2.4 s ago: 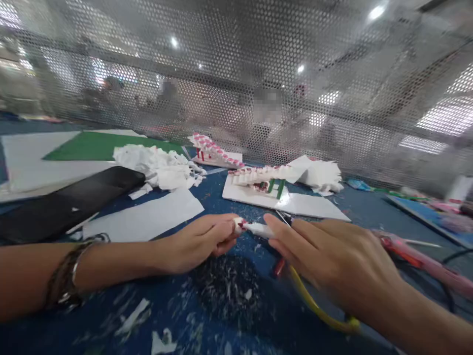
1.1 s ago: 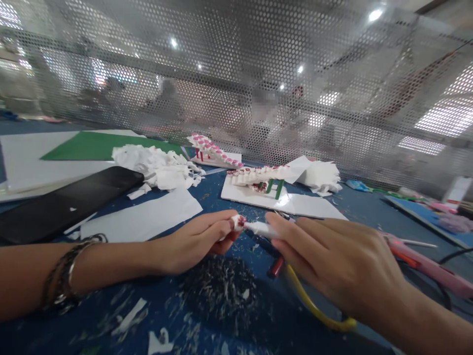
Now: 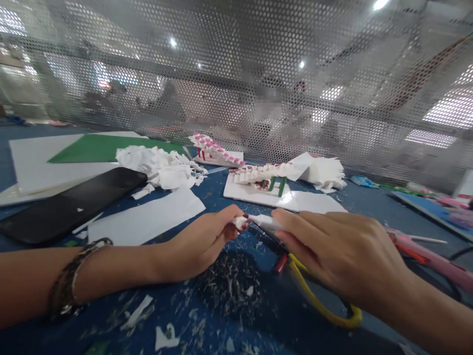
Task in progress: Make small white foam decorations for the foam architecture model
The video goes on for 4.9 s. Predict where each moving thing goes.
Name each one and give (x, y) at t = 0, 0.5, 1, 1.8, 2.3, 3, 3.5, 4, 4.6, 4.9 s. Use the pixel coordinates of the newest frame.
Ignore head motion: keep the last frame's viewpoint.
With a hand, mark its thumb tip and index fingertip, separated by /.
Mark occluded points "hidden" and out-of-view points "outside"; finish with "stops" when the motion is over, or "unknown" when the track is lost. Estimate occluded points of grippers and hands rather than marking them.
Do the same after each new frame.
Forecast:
white marker with red tip: (269, 223) (268, 226) (268, 230) (269, 224) (269, 218) (265, 223) (270, 229) (270, 232) (265, 224) (272, 223)
white foam strip with red marks: (239, 223) (238, 221) (238, 226) (236, 218) (236, 219) (238, 213) (241, 218) (241, 219) (238, 217) (240, 222)
left hand: (236, 226)/(237, 236) (233, 223)/(234, 234) (235, 224)/(235, 236) (237, 220)/(234, 237) (235, 226)/(230, 240) (241, 216)/(238, 237) (246, 222)/(244, 243) (246, 224)/(242, 245) (242, 222)/(229, 247) (239, 216)/(226, 243)
right hand: (278, 237)/(275, 225) (281, 237)/(277, 227) (283, 236)/(278, 224) (281, 234)/(275, 221) (281, 231)/(278, 222) (277, 229)/(279, 228) (276, 232)/(288, 240) (274, 237)/(287, 243) (276, 230)/(288, 239) (278, 228)/(290, 238)

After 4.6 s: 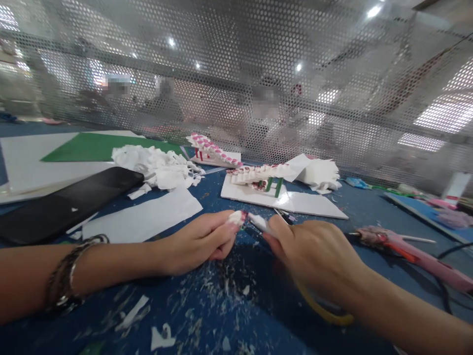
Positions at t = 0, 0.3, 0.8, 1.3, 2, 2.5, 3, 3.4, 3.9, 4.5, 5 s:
white marker with red tip: (262, 225) (269, 223) (269, 224) (265, 235) (267, 233) (267, 235) (264, 272) (262, 269) (261, 256) (261, 246) (265, 238)
white foam strip with red marks: (236, 218) (237, 223) (239, 219) (235, 214) (238, 222) (238, 225) stops
left hand: (240, 223)/(226, 247) (237, 216)/(223, 243) (238, 225)/(243, 236) (233, 210)/(232, 233) (235, 215)/(240, 240) (234, 216)/(237, 241) (236, 218)/(236, 241) (238, 222)/(240, 240) (239, 229)/(244, 236) (238, 231)/(243, 235) (239, 229)/(245, 230)
right hand: (273, 230)/(284, 239) (274, 229)/(287, 238) (274, 229)/(284, 238) (269, 242)/(283, 250) (273, 238)/(286, 248) (271, 242)/(283, 251) (274, 252)/(259, 244) (265, 257)/(257, 240) (272, 244)/(264, 242) (267, 244)/(266, 243) (266, 238)/(281, 251)

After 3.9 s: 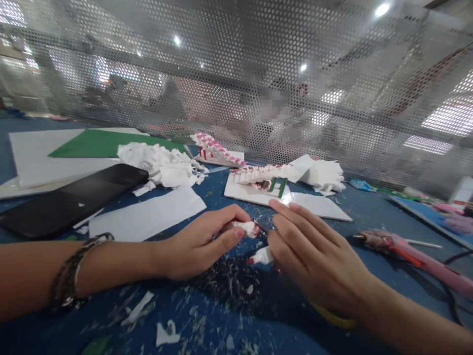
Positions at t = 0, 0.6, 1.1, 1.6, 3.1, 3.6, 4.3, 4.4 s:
white marker with red tip: (265, 255) (265, 246) (270, 237) (272, 228) (270, 228) (269, 229) (259, 198) (259, 208)
white foam strip with red marks: (246, 228) (246, 227) (244, 225) (240, 220) (248, 223) (249, 224) (246, 233) (245, 234)
left hand: (244, 228)/(248, 235) (242, 230)/(247, 234) (243, 228)/(249, 229) (243, 225)/(250, 214) (247, 239)/(236, 247) (244, 238)/(237, 245) (251, 241)/(239, 237) (250, 242)/(241, 236)
right hand: (277, 244)/(268, 242) (272, 244)/(270, 242) (271, 238)/(285, 251) (278, 231)/(288, 249) (278, 233)/(285, 247) (281, 233)/(288, 246) (257, 197)/(253, 192) (256, 195)/(244, 183)

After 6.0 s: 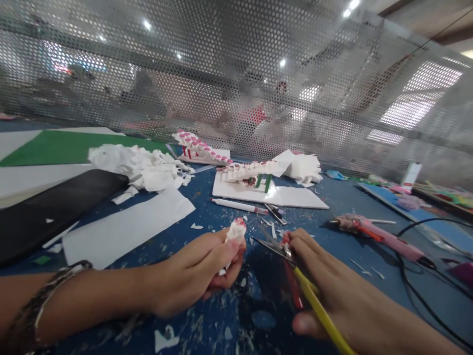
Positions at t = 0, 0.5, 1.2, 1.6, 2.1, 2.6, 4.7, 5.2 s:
white foam strip with red marks: (235, 235) (242, 246) (232, 234) (236, 239) (236, 232) (238, 241) (221, 222) hidden
small round foam decoration: hidden hidden hidden hidden hidden (199, 196) (246, 195) (250, 201)
scissors with red and yellow handles: (294, 266) (276, 280) (266, 262) (263, 253) (264, 248) (268, 250) (260, 226) (260, 226)
pink hot glue gun: (375, 233) (375, 233) (375, 233) (375, 233) (375, 233) (375, 233) (369, 219) (337, 203)
left hand: (245, 238)/(224, 276) (248, 255)/(220, 289) (240, 244)/(209, 278) (240, 254)/(219, 284) (241, 247)/(222, 274) (245, 249)/(221, 275) (242, 196)/(250, 200) (244, 216)/(248, 212)
right hand: (285, 342)/(276, 249) (258, 353)/(273, 286) (251, 279)/(273, 287) (249, 302)/(264, 261) (246, 281)/(268, 266) (259, 263)/(280, 264) (379, 222)/(378, 236) (348, 204)/(339, 216)

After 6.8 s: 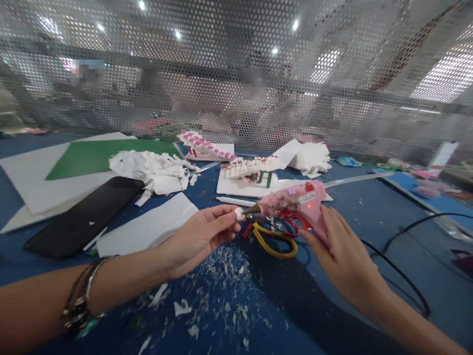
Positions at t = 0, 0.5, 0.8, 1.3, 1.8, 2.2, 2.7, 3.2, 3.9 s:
small round foam decoration: (240, 213) (240, 213) (240, 214) (237, 211) (236, 213) (250, 231) hidden hidden (302, 195)
pink hot glue gun: (302, 197) (301, 197) (302, 198) (310, 194) (364, 223) hidden hidden hidden hidden
left hand: (237, 215)/(241, 214) (239, 215)/(241, 216) (239, 215)/(240, 216) (237, 211)/(238, 214) (235, 214)/(235, 211) (252, 235)/(255, 210) (264, 241)/(277, 211) (253, 226)/(277, 199) (249, 179)/(244, 165)
right hand: (303, 230)/(307, 211) (306, 229)/(308, 210) (305, 228)/(307, 210) (311, 221)/(317, 222) (368, 229)/(375, 234) (295, 235)/(272, 231) (263, 242)/(255, 242) (264, 227)/(259, 232) (300, 198)/(295, 199)

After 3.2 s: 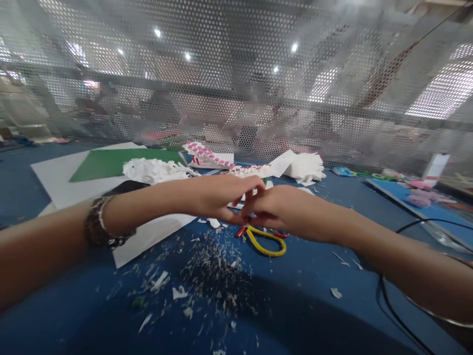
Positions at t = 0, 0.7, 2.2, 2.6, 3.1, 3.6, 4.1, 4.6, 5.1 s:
small round foam decoration: hidden (288, 196) (299, 194) hidden hidden hidden hidden hidden hidden
foam model with green pillars: (250, 174) (251, 183) (242, 194) (240, 227) stops
left hand: (241, 218)/(262, 197) (245, 184)/(241, 171) (240, 186)/(247, 169) (236, 220)/(248, 205) (237, 220)/(249, 204) (237, 220)/(248, 207) (237, 220)/(249, 206) (237, 222)/(250, 207) (238, 217)/(248, 209)
right hand: (250, 219)/(247, 225) (286, 198)/(283, 201) (303, 198)/(297, 197) (275, 226)/(267, 222) (261, 232)/(263, 240) (251, 232)/(260, 243) (247, 234)/(254, 240) (253, 233)/(253, 239) (251, 231)/(254, 237)

